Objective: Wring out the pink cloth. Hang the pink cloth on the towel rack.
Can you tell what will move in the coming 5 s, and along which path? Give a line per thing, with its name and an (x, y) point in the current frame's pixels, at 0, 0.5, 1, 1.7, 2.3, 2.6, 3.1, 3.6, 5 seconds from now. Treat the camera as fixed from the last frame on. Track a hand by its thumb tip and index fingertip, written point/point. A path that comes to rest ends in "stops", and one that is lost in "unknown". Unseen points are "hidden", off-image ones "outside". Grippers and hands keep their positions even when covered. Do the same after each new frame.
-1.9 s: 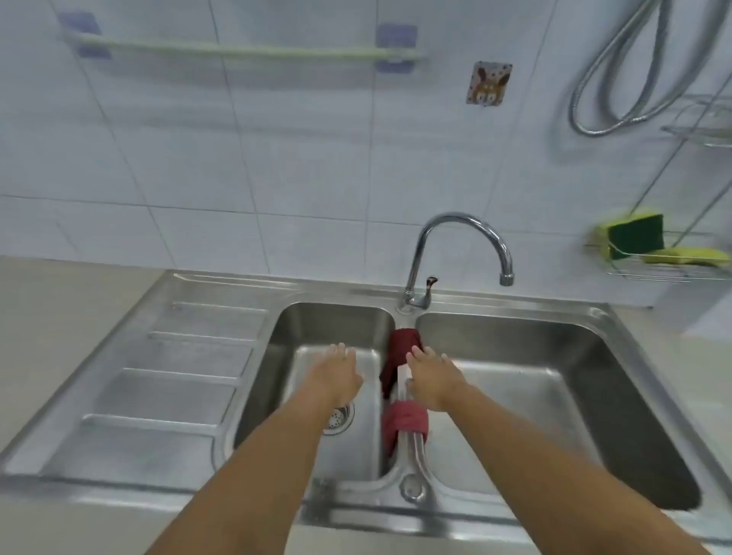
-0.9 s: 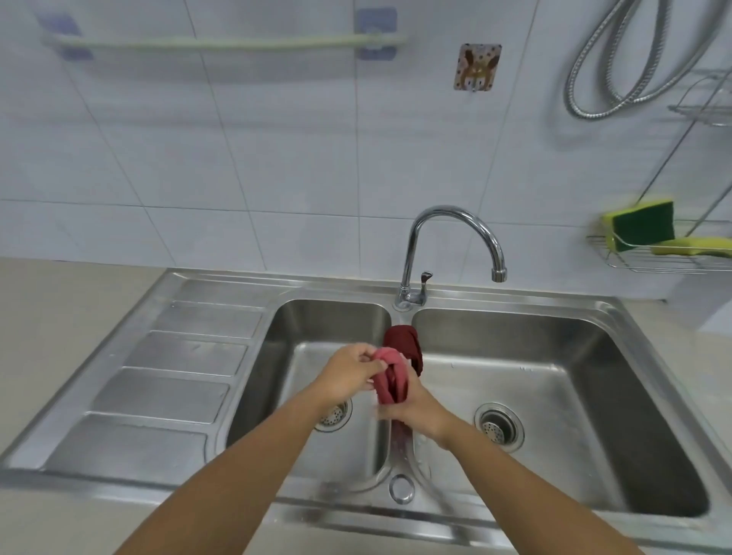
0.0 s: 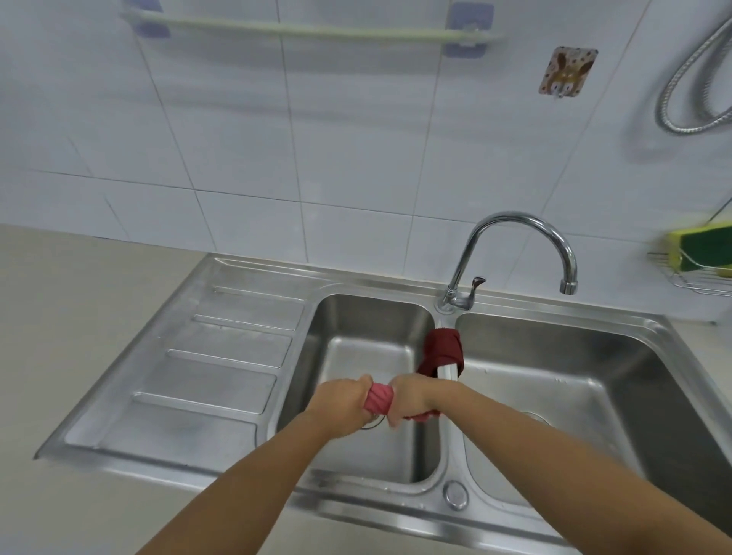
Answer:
pink cloth: (380, 399) (370, 401) (369, 392) (378, 393) (372, 396) (378, 398) (396, 374) (384, 384) (394, 392)
left hand: (372, 405)/(363, 393) (366, 426)/(360, 416) (355, 405)/(359, 373) (382, 421)/(369, 408) (370, 411)/(370, 399) (374, 400)/(370, 394) (398, 399)/(380, 389) (371, 409)/(358, 399) (402, 358)/(391, 352)
right hand: (394, 424)/(398, 416) (378, 396)/(382, 390) (369, 419)/(384, 415) (382, 394)/(391, 386) (391, 399)/(395, 395) (388, 420)/(399, 416) (393, 374)/(399, 366) (400, 394)/(393, 373) (414, 353)/(414, 346)

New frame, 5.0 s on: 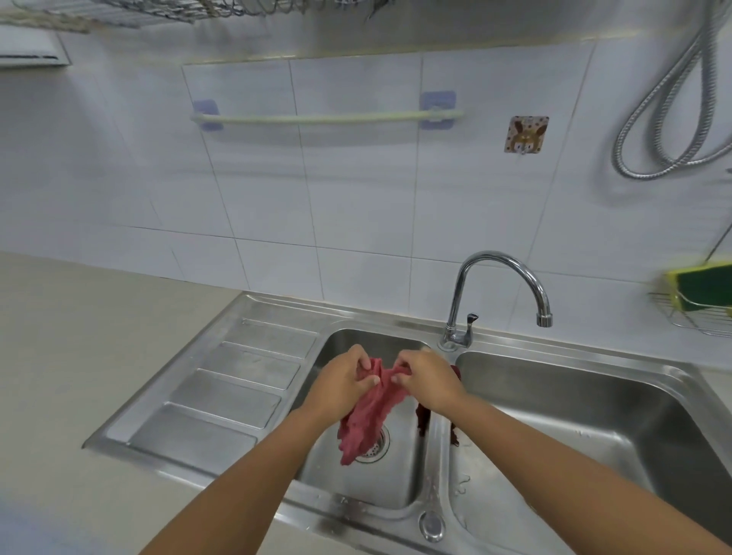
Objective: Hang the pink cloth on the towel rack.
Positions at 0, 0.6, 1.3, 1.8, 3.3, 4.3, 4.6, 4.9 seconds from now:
pink cloth: (368, 409) (380, 414) (384, 431) (361, 334) (357, 355) (314, 320) (290, 278) (266, 219)
left hand: (377, 378)/(367, 371) (347, 385)/(343, 394) (340, 401)/(340, 396) (300, 300)/(313, 279) (292, 334)/(302, 330) (259, 286)/(268, 288) (237, 231)/(247, 241) (212, 163)/(226, 177)
right hand: (392, 375)/(394, 370) (422, 372)/(400, 369) (420, 377)/(419, 374) (415, 294)/(397, 274) (419, 326)/(407, 320) (382, 273)/(376, 276) (347, 243)/(353, 239) (317, 171)/(314, 164)

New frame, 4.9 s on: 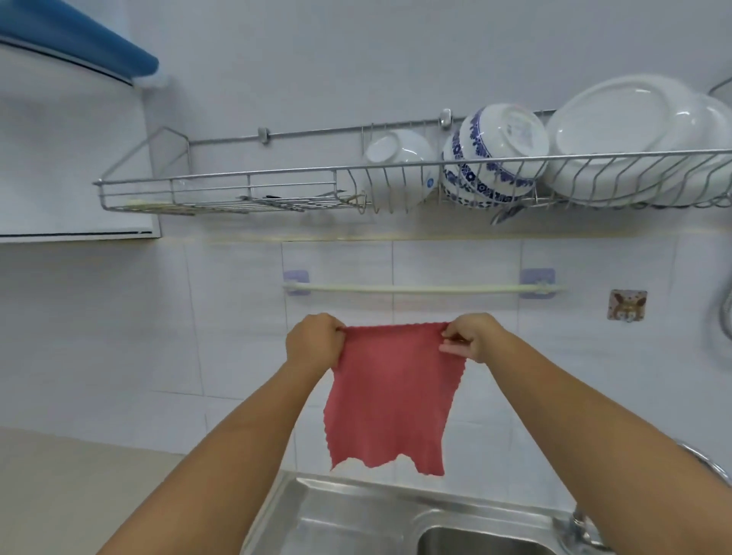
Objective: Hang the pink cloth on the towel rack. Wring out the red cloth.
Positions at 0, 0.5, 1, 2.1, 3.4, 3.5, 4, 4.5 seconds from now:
pink cloth: (391, 395) (387, 330) (384, 335) (392, 328) (359, 321) (361, 320) (363, 313) (345, 307)
left hand: (333, 334)/(346, 348) (346, 276)/(344, 263) (355, 285)/(350, 281) (357, 288)/(346, 283) (327, 289)/(315, 273) (327, 286)/(314, 271) (331, 302)/(318, 285) (389, 410)/(376, 385)
right hand: (443, 340)/(445, 335) (425, 270)/(425, 267) (413, 281)/(421, 289) (418, 277)/(427, 291) (388, 289)/(401, 277) (389, 286)/(400, 276) (389, 306)/(403, 282) (457, 433)/(464, 406)

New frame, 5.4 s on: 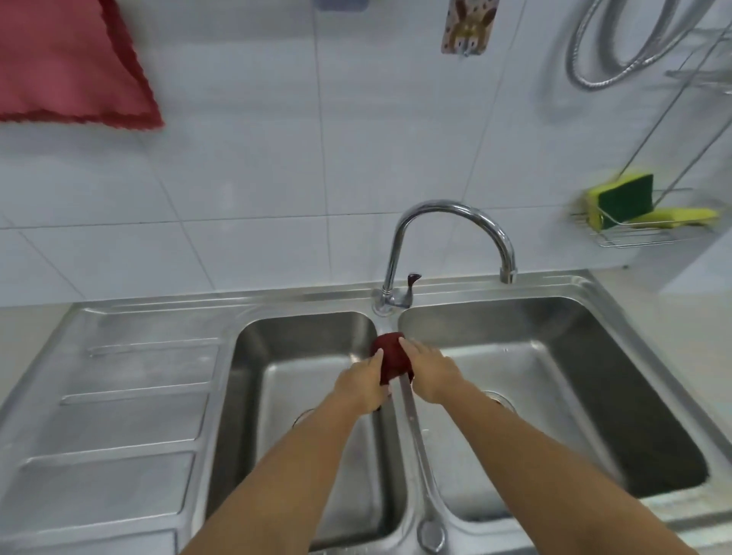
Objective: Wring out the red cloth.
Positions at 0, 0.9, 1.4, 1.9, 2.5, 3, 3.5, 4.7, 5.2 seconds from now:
dark red cloth: (392, 355) (405, 397) (379, 377) (315, 404) (313, 435) (294, 446) (299, 439) (300, 439) (312, 455)
left hand: (387, 387)/(376, 346) (401, 394)/(393, 368) (366, 361)/(361, 348) (301, 417)/(279, 364) (285, 406)/(283, 391) (290, 453)/(281, 452) (301, 449)/(296, 423) (307, 457)/(293, 460) (290, 434)/(299, 401)
right hand: (417, 374)/(404, 336) (405, 381)/(404, 370) (358, 411)/(370, 366) (334, 401)/(325, 351) (311, 453)/(307, 432) (321, 427)/(330, 427) (328, 435)/(336, 433) (327, 416)/(333, 411) (310, 474)/(334, 453)

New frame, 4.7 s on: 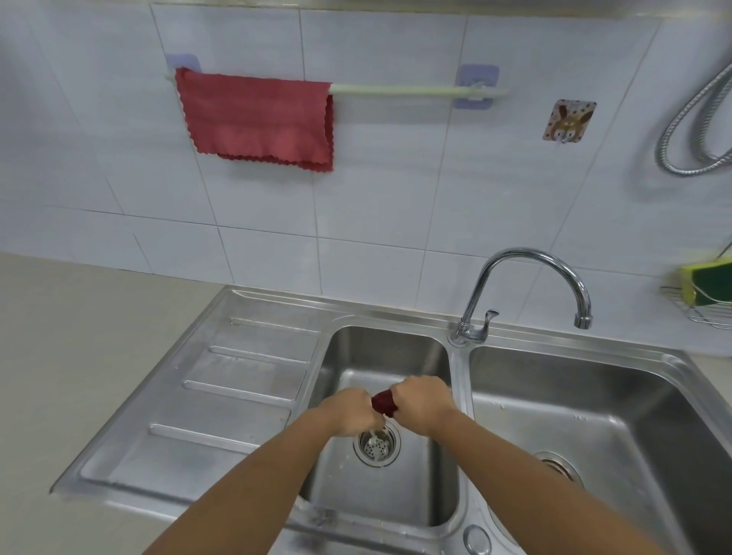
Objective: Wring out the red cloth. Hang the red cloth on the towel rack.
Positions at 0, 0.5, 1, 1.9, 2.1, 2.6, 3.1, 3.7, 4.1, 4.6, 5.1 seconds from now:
dark red cloth: (384, 402) (396, 406) (391, 418) (390, 397) (389, 388) (391, 404) (390, 408) (397, 411) (407, 413) (397, 409) (407, 417)
left hand: (380, 428)/(369, 427) (370, 407)/(382, 382) (380, 426)/(368, 421) (384, 425)/(387, 418) (385, 412)/(381, 411) (379, 413)/(369, 427) (379, 424)/(370, 415) (380, 414)/(382, 407) (364, 386)/(377, 384) (392, 358)/(405, 350) (360, 378)/(373, 369)
right hand: (400, 403)/(405, 403) (384, 436)/(407, 423) (399, 442)/(410, 438) (400, 397)/(403, 386) (408, 393)/(397, 382) (398, 402)/(414, 408) (404, 422)/(401, 400) (405, 383)/(391, 382) (451, 371)/(426, 378) (401, 390)/(406, 383) (422, 370)/(426, 375)

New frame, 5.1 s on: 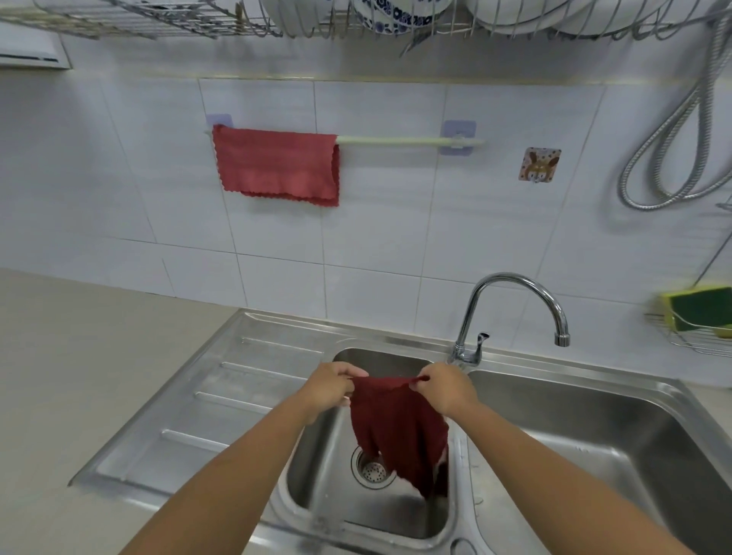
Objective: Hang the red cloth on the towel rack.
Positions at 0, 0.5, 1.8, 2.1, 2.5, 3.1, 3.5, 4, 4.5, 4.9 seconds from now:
dark red cloth: (398, 426) (392, 434) (391, 355) (386, 440) (384, 433) (362, 352) (381, 465) (384, 343) (390, 389) (384, 349)
left hand: (355, 386)/(367, 378) (377, 399)/(361, 384) (327, 320)/(341, 309) (334, 383)/(342, 393) (319, 380)/(329, 388) (316, 380)/(323, 387) (325, 380)/(339, 381) (322, 368)/(328, 377) (332, 347)/(345, 347) (323, 321)/(326, 318)
right hand: (413, 382)/(417, 388) (402, 402)/(415, 399) (435, 314)/(421, 308) (434, 397)/(437, 390) (420, 404)/(430, 398) (444, 374)/(420, 375) (444, 385)/(429, 392) (452, 361)/(438, 366) (450, 354)/(441, 349) (443, 326)/(441, 326)

